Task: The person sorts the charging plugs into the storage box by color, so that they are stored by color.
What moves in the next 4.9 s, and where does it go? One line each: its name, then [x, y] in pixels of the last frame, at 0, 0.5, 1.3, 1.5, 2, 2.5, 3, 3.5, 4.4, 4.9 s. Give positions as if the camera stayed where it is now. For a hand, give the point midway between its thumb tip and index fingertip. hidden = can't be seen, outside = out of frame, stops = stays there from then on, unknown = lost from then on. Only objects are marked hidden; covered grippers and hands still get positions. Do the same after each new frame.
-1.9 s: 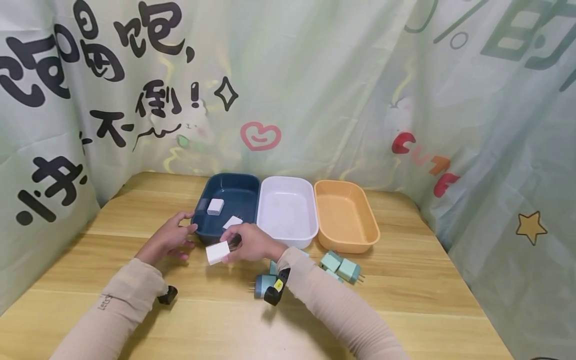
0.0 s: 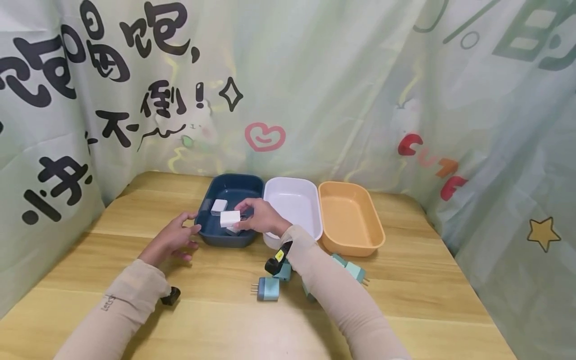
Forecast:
white charging plug: [230, 218] [229, 215] [220, 215] [219, 215] [216, 216] [223, 217] stops
right hand: [238, 220] [237, 216] [229, 216] [228, 216] [227, 215] [234, 213] [248, 217] [270, 230] [289, 264] [288, 271]

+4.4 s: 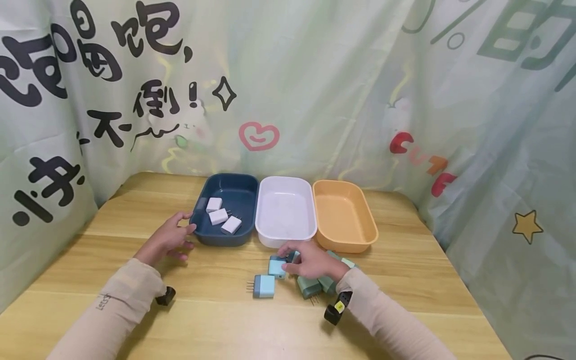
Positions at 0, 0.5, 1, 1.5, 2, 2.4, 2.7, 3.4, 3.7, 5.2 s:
blue charging plug: [277, 266] [278, 265] [277, 266] [275, 264] [272, 258] [272, 252] [272, 247] [275, 234] [276, 228] [278, 212]
right hand: [284, 262] [283, 268] [282, 269] [281, 266] [277, 260] [277, 254] [277, 250] [280, 237] [280, 231] [283, 214]

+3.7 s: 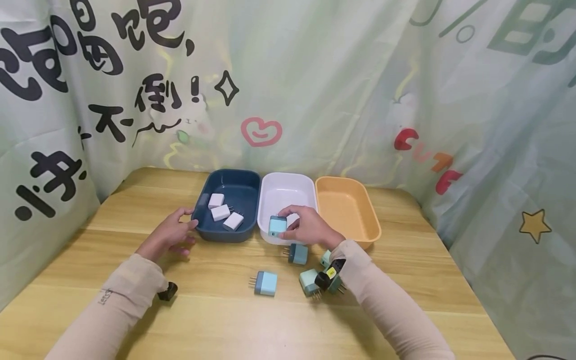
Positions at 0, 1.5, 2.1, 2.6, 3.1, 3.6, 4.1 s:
blue charging plug: [278, 225] [280, 209] [281, 206] [281, 207] [277, 209] stops
right hand: [283, 229] [286, 211] [286, 207] [287, 207] [291, 206] [297, 213] [304, 229]

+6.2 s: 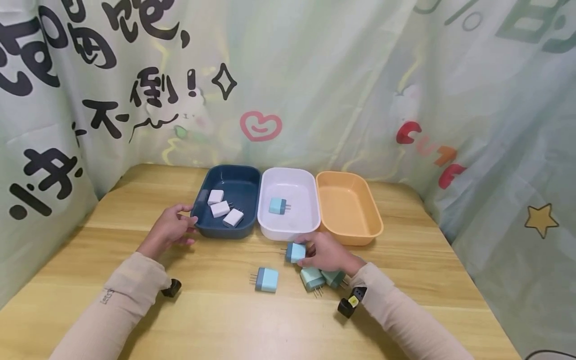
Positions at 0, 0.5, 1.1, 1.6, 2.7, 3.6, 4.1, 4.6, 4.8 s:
blue charging plug: [296, 253] [291, 245] [288, 227] [287, 218] [290, 210] [285, 224] stops
right hand: [301, 254] [296, 248] [294, 230] [292, 220] [296, 212] [299, 203] [301, 207] [298, 223] [294, 231]

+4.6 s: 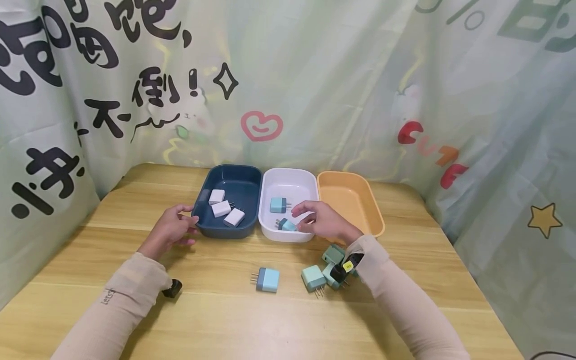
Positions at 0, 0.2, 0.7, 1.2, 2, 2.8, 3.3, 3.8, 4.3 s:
blue charging plug: [267, 280] [267, 280] [267, 280] [267, 280] [266, 279] [264, 258] [263, 244] [265, 228] [275, 216]
right hand: [299, 223] [295, 231] [288, 249] [279, 269] [271, 286] [269, 261] [267, 247] [270, 231] [280, 218]

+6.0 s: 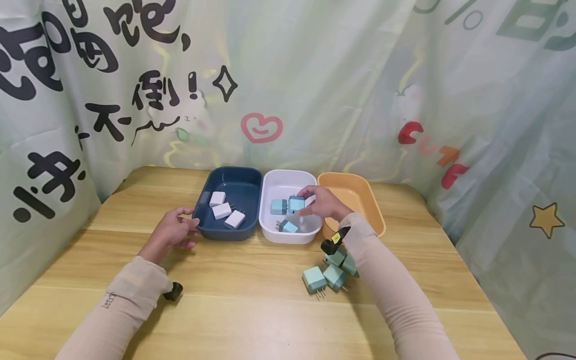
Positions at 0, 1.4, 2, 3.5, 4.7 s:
blue charging plug: [296, 204] [292, 219] stops
green charging plug: [350, 266] [350, 266] [350, 266] [356, 258] [352, 225]
right hand: [301, 206] [333, 224] [359, 253] [364, 262] [361, 227]

